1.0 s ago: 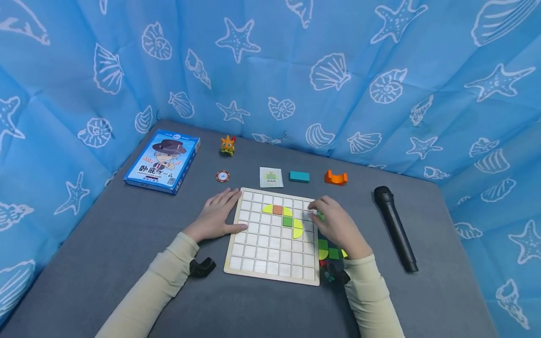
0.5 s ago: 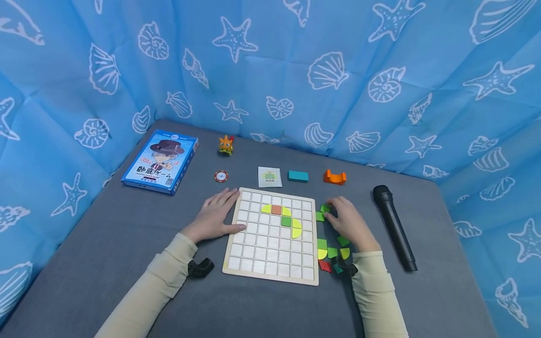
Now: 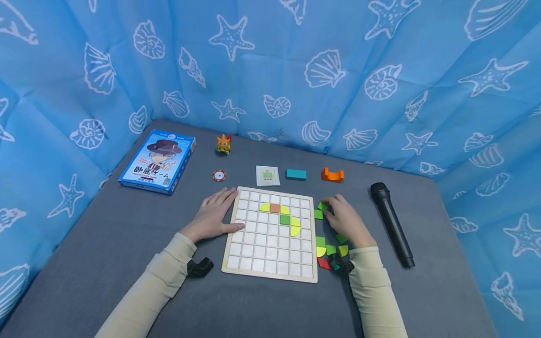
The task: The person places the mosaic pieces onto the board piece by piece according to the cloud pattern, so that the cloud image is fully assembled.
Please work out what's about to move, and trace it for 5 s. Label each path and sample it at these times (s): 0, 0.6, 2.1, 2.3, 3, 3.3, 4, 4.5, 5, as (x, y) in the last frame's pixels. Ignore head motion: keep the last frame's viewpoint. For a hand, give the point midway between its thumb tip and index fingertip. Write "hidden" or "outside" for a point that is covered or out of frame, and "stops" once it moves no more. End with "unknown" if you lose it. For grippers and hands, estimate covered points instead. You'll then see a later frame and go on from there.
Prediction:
green square tile: (323, 206) (311, 205) (272, 219) stops
right hand: (329, 206) (317, 210) (278, 224) (278, 224) (306, 213) (328, 210) (323, 216) (323, 219) (318, 214)

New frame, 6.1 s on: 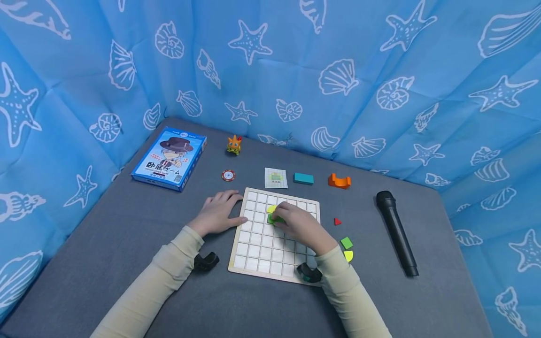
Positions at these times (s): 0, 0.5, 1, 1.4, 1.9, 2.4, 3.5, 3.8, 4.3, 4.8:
green square tile: (347, 243) (347, 243) (347, 243) (347, 243) (347, 243) (347, 242) (326, 232) (325, 230) (326, 229) (314, 228)
yellow quarter-circle tile: (349, 255) (349, 255) (349, 255) (349, 255) (349, 255) (349, 255) (334, 233) stops
right hand: (278, 224) (275, 223) (276, 223) (302, 228) (343, 239) (351, 249) (334, 234) (330, 233) (331, 232) (319, 232)

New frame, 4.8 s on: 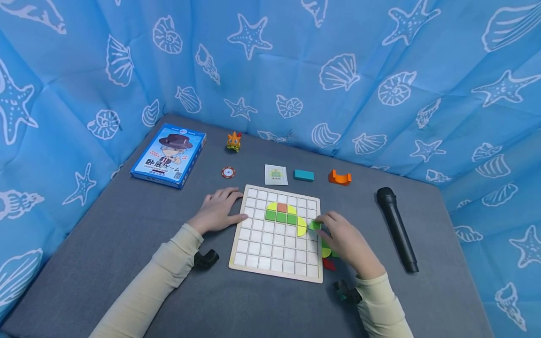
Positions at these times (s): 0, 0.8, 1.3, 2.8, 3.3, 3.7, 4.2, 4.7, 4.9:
green square tile: (314, 225) (292, 230) stops
green square tile: (325, 244) hidden hidden (326, 242) (326, 238) (326, 237) (327, 235) (311, 231) (300, 230)
right hand: (320, 230) (298, 236) (296, 235) (333, 241) (331, 240) (330, 240) (331, 238) (315, 235) (306, 234)

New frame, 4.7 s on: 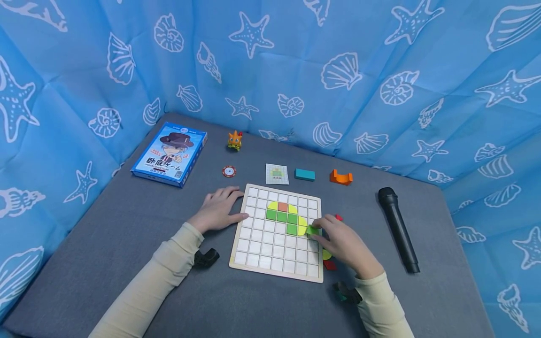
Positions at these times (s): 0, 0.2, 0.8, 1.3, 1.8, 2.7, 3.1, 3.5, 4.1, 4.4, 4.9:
green square tile: (312, 231) (301, 230) (284, 229) stops
green square tile: (336, 252) (336, 252) (336, 252) (336, 252) (336, 252) (336, 252) (336, 252) (337, 250) (336, 243) (335, 242) (325, 234)
right hand: (316, 235) (307, 234) (289, 233) (285, 231) (285, 232) (299, 231) (331, 238) (339, 250) (339, 244) (338, 244) (330, 237)

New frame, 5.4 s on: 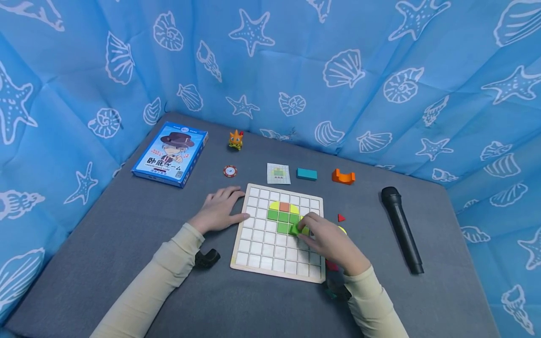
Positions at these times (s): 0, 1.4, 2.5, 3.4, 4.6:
green square tile: (295, 230) (272, 226) stops
yellow quarter-circle tile: (342, 230) (342, 230) hidden (334, 232) (300, 221)
right hand: (304, 236) (277, 231) (332, 223) (340, 233) (306, 224)

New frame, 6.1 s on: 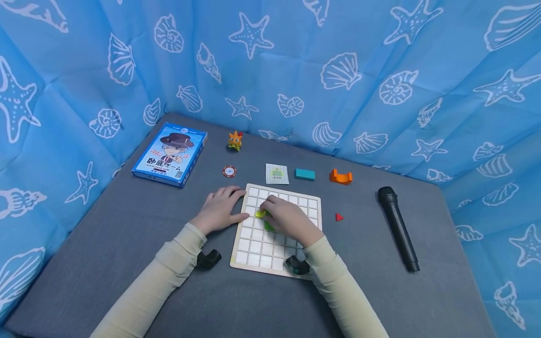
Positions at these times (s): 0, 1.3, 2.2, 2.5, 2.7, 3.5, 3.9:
right hand: (266, 215) (278, 216) (337, 209) (340, 221) (337, 236) (332, 244) (332, 243)

